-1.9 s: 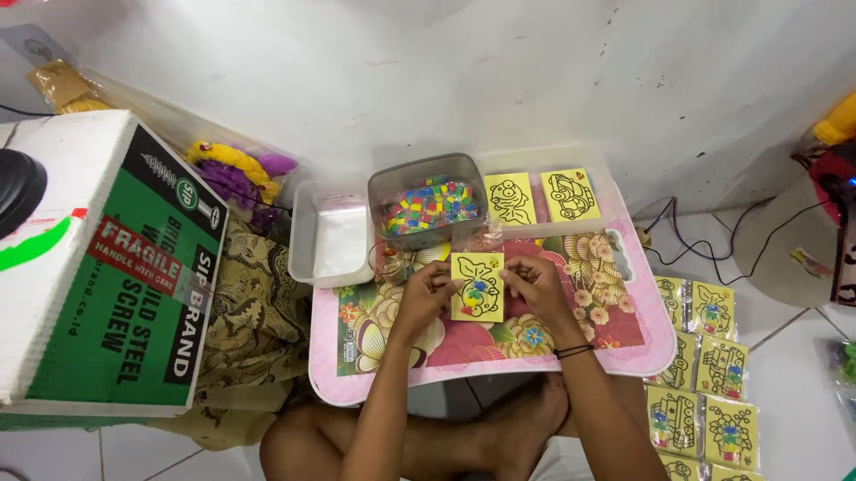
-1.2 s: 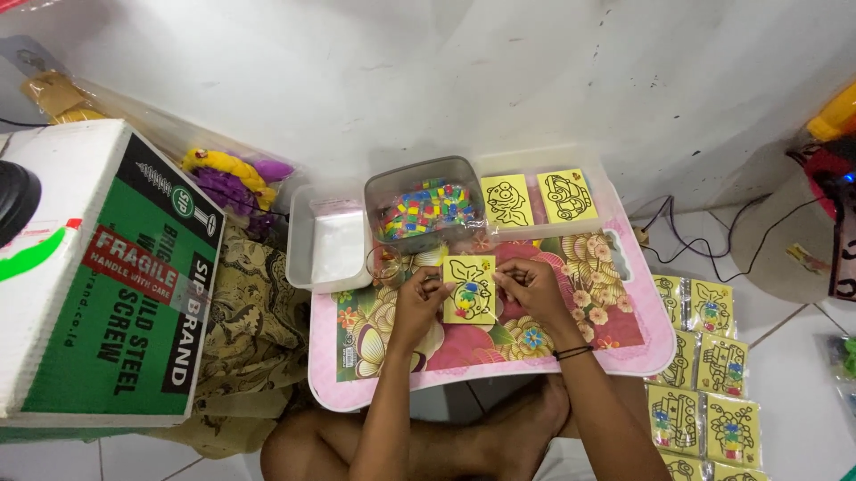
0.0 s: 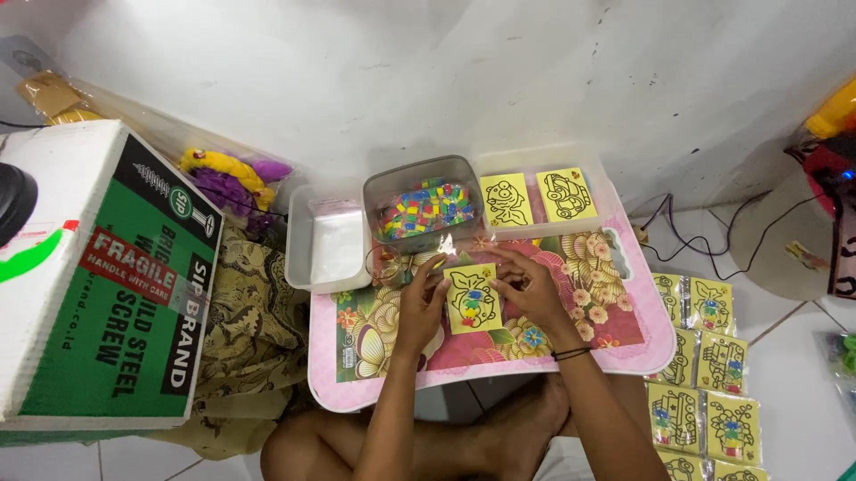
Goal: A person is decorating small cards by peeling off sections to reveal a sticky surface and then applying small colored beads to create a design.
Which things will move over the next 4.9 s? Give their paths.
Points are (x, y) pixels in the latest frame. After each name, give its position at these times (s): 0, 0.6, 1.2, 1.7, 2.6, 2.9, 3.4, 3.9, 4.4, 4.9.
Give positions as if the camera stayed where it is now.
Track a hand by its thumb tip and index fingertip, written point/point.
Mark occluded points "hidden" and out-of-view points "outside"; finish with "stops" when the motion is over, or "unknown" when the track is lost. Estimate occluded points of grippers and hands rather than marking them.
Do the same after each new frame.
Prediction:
yellow fish card with beads in clear bag: (472, 298) (477, 299) (482, 294) (482, 288) (482, 287) (480, 287) (551, 269) (744, 361) (788, 423) (782, 432)
left hand: (444, 281)/(445, 258) (445, 276)/(451, 278) (443, 278)/(453, 278) (450, 281)/(456, 286) (448, 278)/(452, 283) (450, 282)/(457, 286) (446, 283)/(452, 288) (447, 287)/(450, 286) (435, 282)/(434, 284) (440, 285)/(439, 288)
right hand: (491, 283)/(489, 250) (494, 280)/(493, 262) (498, 273)/(499, 262) (499, 268)/(500, 260) (500, 268)/(500, 259) (498, 268)/(499, 256) (581, 260)/(585, 258) (787, 362)/(793, 355) (827, 424)/(832, 421) (822, 432)/(823, 428)

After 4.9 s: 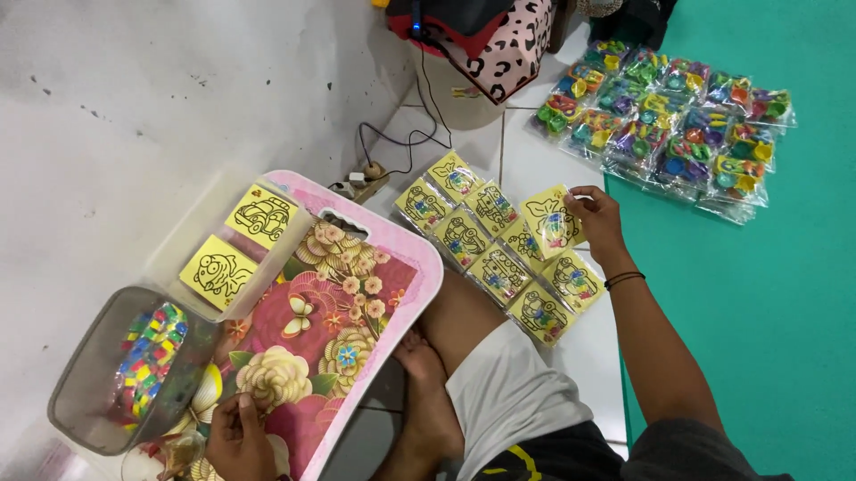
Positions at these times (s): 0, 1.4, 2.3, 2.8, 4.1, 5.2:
yellow fish card with beads in clear bag: (554, 220) (491, 190) (486, 185) (483, 186) (492, 196) (492, 196)
right hand: (568, 199)/(568, 195) (497, 170)/(497, 168) (476, 201)/(473, 179) (476, 205)/(471, 182) (450, 249)/(440, 217) (477, 214)/(481, 194)

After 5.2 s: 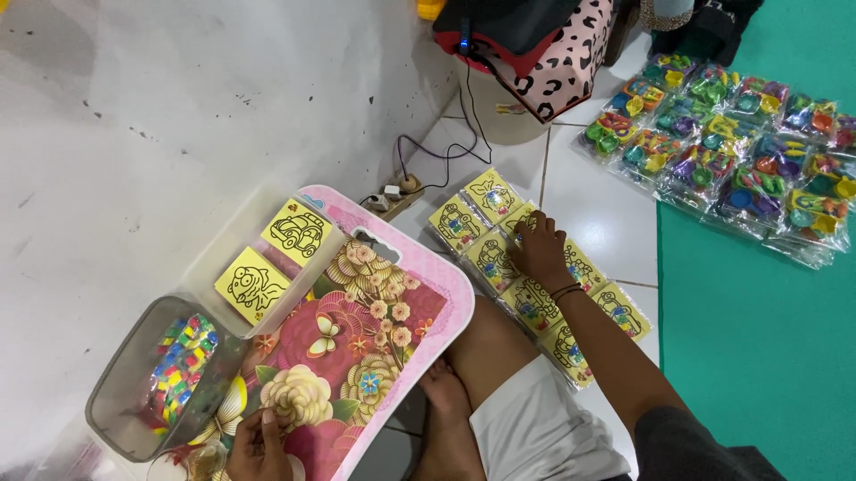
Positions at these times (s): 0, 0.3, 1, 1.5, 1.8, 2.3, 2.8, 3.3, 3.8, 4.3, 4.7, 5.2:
clear plastic bag: hidden hidden hidden hidden hidden hidden hidden hidden outside outside (253, 415) (260, 407)
left hand: (268, 419)/(272, 415) (268, 421)/(273, 418) (266, 415)/(272, 408) (256, 426)/(263, 412) (251, 430)/(253, 417) (200, 473)/(229, 461) (162, 479)/(153, 474) (166, 462)/(156, 468) outside outside (236, 449)/(223, 416) (239, 444)/(209, 396)
right hand: (513, 248)/(519, 228) (511, 245)/(517, 225) (309, 342)/(282, 311) (261, 388)/(257, 380) (261, 379)/(261, 374) (266, 377)/(265, 375) (271, 380)/(270, 377) (272, 377)/(272, 376) (275, 379)/(270, 378) (256, 368)/(260, 373) (278, 362)/(261, 355) (284, 347)/(284, 349)

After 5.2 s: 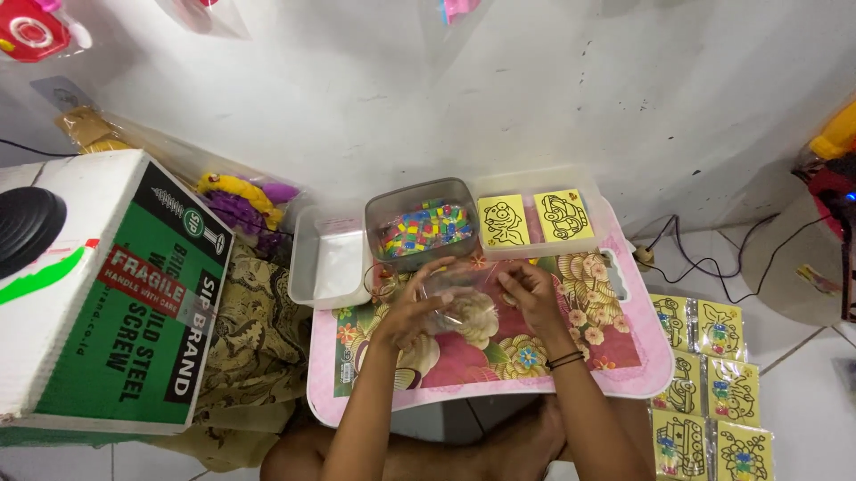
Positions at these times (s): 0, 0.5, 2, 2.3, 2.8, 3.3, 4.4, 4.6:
clear plastic bag: (465, 294) (476, 293) stops
left hand: (456, 301)/(455, 258) (453, 297)/(462, 297) (451, 296)/(447, 326) (453, 296)/(453, 325) (444, 291)/(443, 325) (460, 308)/(463, 306) (449, 296)/(449, 317) (452, 301)/(452, 311)
right hand: (503, 274)/(500, 275) (494, 274)/(495, 272) (506, 267)/(493, 278) (516, 260)/(499, 275) (520, 254)/(500, 266) (514, 258)/(508, 280) (535, 255)/(523, 285) (529, 251)/(509, 279)

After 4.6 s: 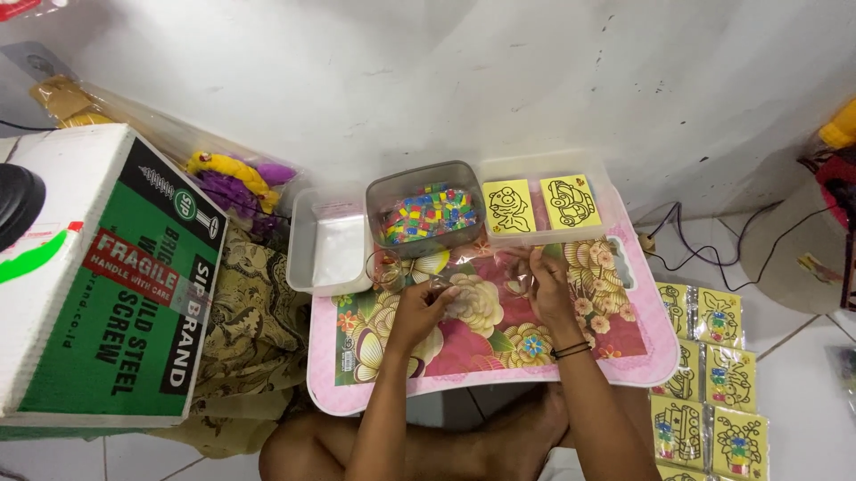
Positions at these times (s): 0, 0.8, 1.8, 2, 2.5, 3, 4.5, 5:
clear plastic bag: (487, 281) (489, 279) (479, 260) stops
yellow card with car drawing: (570, 202) (570, 202) (570, 202) (570, 202) (570, 202) (576, 181) (555, 229) (547, 221)
left hand: (456, 291)/(455, 301) (454, 286)/(444, 309) (438, 271)/(449, 294) (434, 271)/(448, 280) (435, 269)/(448, 277) (435, 269)/(448, 282) (442, 272)/(453, 287) (446, 274)/(452, 290)
right hand: (537, 241)/(515, 269) (564, 247)/(530, 246) (557, 192)/(559, 185) (548, 210)/(557, 197) (535, 186)/(555, 200) (551, 201)/(558, 202) (574, 243)/(569, 228) (584, 250)/(571, 228)

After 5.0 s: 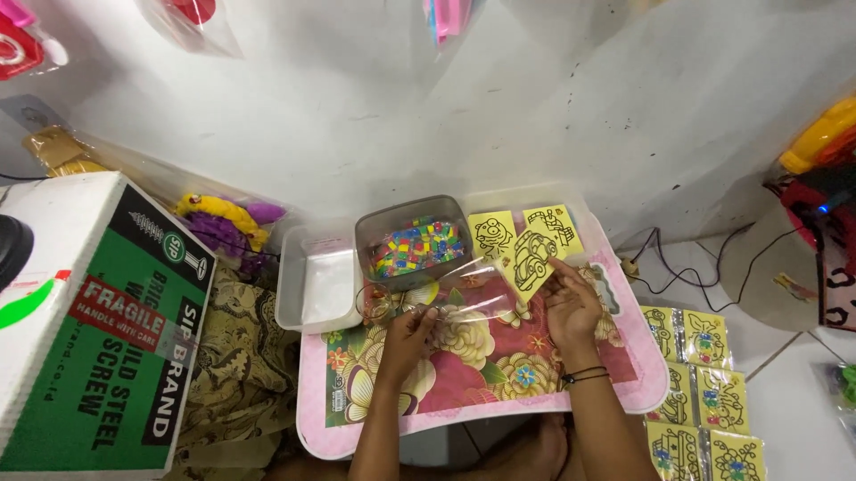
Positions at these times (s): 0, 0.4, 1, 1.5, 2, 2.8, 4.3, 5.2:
yellow card with car drawing: (528, 261) (518, 265) (503, 276) (485, 287) (478, 297) (460, 302) (460, 308) (454, 304)
left hand: (434, 313)/(441, 327) (441, 316)/(446, 325) (448, 322)/(442, 344) (447, 324)/(449, 316) (442, 323)/(446, 314) (441, 323)/(439, 319) (447, 325)/(446, 308) (429, 312)/(437, 300)
right hand: (570, 283)/(555, 260) (560, 283)/(544, 261) (517, 289)/(536, 255) (521, 286)/(516, 267) (499, 304)/(507, 301) (498, 308)/(496, 293) (495, 307)/(491, 302) (498, 310)/(492, 304)

